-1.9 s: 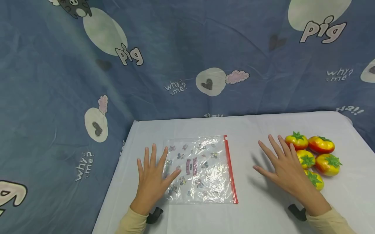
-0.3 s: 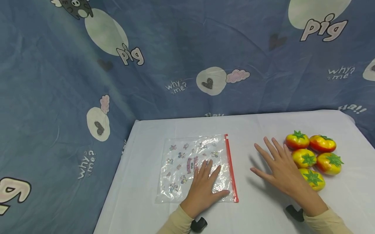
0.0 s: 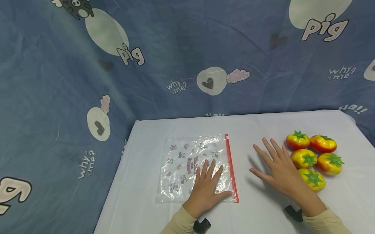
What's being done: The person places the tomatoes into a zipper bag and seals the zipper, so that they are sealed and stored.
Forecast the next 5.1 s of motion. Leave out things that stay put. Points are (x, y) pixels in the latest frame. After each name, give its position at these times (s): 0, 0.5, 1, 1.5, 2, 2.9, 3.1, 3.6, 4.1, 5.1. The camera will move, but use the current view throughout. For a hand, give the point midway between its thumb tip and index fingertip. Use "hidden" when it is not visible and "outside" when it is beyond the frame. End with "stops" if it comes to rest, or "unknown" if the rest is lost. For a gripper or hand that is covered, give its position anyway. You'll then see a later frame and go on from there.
right hand: (246, 159) (245, 159) (244, 160) (244, 158) (238, 157) (224, 149) stops

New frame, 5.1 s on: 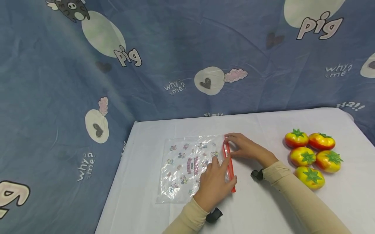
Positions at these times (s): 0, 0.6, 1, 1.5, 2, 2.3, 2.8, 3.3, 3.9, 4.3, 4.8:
left hand: (226, 165) (222, 173) (220, 171) (216, 169) (215, 167) (214, 169) (213, 166) (213, 163) (214, 166) stops
right hand: (220, 149) (220, 149) (220, 149) (220, 148) (220, 147) (220, 147) (220, 147) (220, 147) (220, 147) (224, 146) (240, 153)

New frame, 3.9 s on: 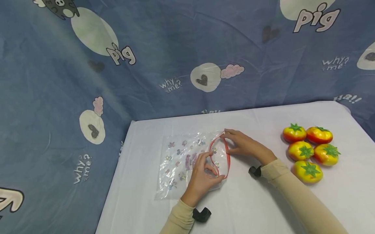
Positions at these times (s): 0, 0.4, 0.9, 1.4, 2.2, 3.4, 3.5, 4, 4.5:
yellow tomato with green leaves: (308, 172) (308, 172) (308, 172) (308, 172) (308, 172) (307, 171) (306, 171) (300, 169) (284, 165)
right hand: (218, 145) (222, 143) (238, 150) (261, 156) (299, 166) (302, 168) (302, 169) (296, 167) (280, 163)

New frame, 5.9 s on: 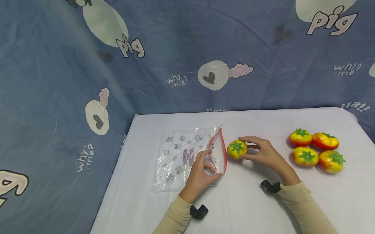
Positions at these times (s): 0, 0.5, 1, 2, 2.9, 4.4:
yellow tomato with green leaves: (237, 150) (229, 148) (224, 147) (217, 148) (209, 150) (204, 149)
right hand: (233, 149) (225, 148) (219, 147) (216, 147) (209, 149) (216, 143)

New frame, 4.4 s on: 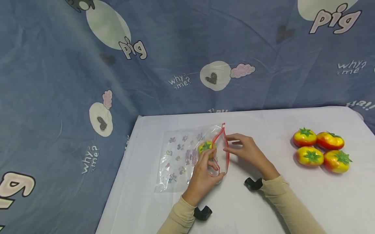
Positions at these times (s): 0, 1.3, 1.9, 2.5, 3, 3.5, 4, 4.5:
yellow-red tomato with green leaves: (305, 138) (305, 138) (305, 138) (302, 137) (302, 137) (298, 136) (288, 134) (273, 136)
right hand: (219, 144) (283, 128) (299, 129) (297, 134) (296, 134) (291, 134) (281, 133) (267, 136)

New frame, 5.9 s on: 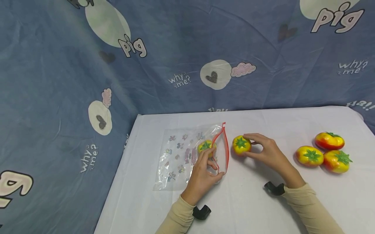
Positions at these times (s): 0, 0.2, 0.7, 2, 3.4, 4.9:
yellow tomato with green leaves: (206, 149) (206, 149) (206, 149) (198, 150) (192, 152) (192, 152)
yellow-red tomato with green leaves: (242, 145) (238, 146) (229, 146) (217, 147) (210, 147) (211, 147)
right hand: (237, 145) (234, 146) (225, 146) (212, 147) (207, 150) (221, 148)

